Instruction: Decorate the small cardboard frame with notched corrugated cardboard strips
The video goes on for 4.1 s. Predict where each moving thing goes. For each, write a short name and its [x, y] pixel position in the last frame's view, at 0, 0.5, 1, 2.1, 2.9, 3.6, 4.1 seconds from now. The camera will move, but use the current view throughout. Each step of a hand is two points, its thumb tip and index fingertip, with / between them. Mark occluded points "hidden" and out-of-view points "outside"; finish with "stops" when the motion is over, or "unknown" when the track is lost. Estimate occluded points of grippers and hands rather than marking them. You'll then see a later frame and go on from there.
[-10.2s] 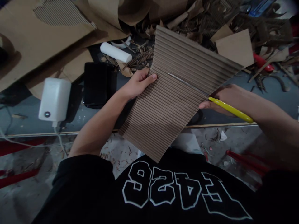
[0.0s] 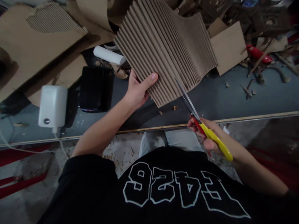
scissors with yellow and red handles: [197, 119] hidden hidden [201, 112] [200, 109] [199, 107] [196, 105]
large corrugated cardboard sheet: [168, 50] [168, 50] [168, 53] [164, 49] [160, 48] [164, 48] [168, 49]
left hand: [152, 77]/[145, 58] [150, 77]/[148, 68] [152, 76]/[149, 68] [150, 74]/[147, 60] [152, 74]/[147, 60] [153, 76]/[153, 70] [157, 80]/[157, 74]

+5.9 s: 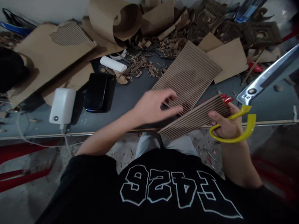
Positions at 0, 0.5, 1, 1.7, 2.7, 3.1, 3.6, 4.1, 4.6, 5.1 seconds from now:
scissors with yellow and red handles: [248, 98] [267, 104] [264, 100] [244, 87] [196, 102] [187, 101] [182, 101] [182, 99] [182, 99] [184, 100]
large corrugated cardboard sheet: [187, 78] [184, 75] [62, 27] [86, 66] stops
narrow corrugated cardboard strip: [195, 118] [211, 113] [209, 110] [193, 103] [151, 85] [147, 97] stops
left hand: [183, 106]/[176, 101] [166, 81]/[153, 79] [69, 34]/[71, 46] [156, 91]/[160, 67] [154, 86]/[154, 72] [160, 91]/[157, 88] [157, 90]/[156, 87] [157, 88]/[155, 86] [157, 90]/[156, 88] [157, 91]/[155, 89]
right hand: [203, 111]/[212, 110] [227, 105]/[235, 111] [224, 101]/[230, 106] [209, 94]/[214, 97] [182, 119]/[197, 110] [181, 115]/[190, 117] [175, 112]/[190, 115] [176, 108]/[192, 114] [177, 109]/[192, 114] [174, 107]/[194, 114]

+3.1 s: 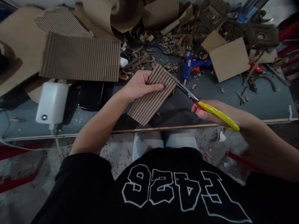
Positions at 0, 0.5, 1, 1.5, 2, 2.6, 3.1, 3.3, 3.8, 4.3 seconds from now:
scissors with yellow and red handles: [195, 100] [189, 99] [190, 97] [189, 98] [190, 99] [189, 101] [187, 100] [187, 100] [185, 101] [183, 99]
narrow corrugated cardboard strip: [152, 95] [151, 95] [151, 95] [151, 95] [151, 96] [151, 97] [154, 100] [154, 100] [155, 104] [153, 103]
left hand: [168, 88]/[162, 86] [163, 87]/[160, 84] [162, 86]/[159, 84] [163, 87]/[159, 86] [163, 88]/[158, 87] [164, 89]/[158, 88] [167, 92]/[164, 90] [166, 92]/[163, 90] [171, 96]/[163, 96] [168, 93]/[164, 91]
right hand: [192, 114]/[195, 116] [183, 111]/[195, 114] [186, 107]/[198, 113] [187, 108]/[198, 113] [181, 105]/[199, 113] [183, 108]/[198, 115] [178, 106]/[196, 115] [177, 107]/[198, 114] [174, 109]/[194, 116] [177, 106]/[192, 114]

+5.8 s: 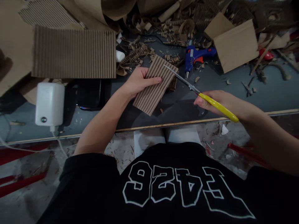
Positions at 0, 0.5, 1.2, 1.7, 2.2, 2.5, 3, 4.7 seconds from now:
narrow corrugated cardboard strip: [155, 85] [155, 88] [155, 89] [155, 89] [155, 91] [159, 94] [157, 93] [155, 89]
left hand: [164, 80]/[158, 79] [166, 83]/[158, 82] [166, 85]/[158, 84] [165, 83]/[157, 83] [167, 87]/[158, 86] [171, 90]/[162, 89] [170, 90]/[161, 90] [166, 82]/[158, 82]

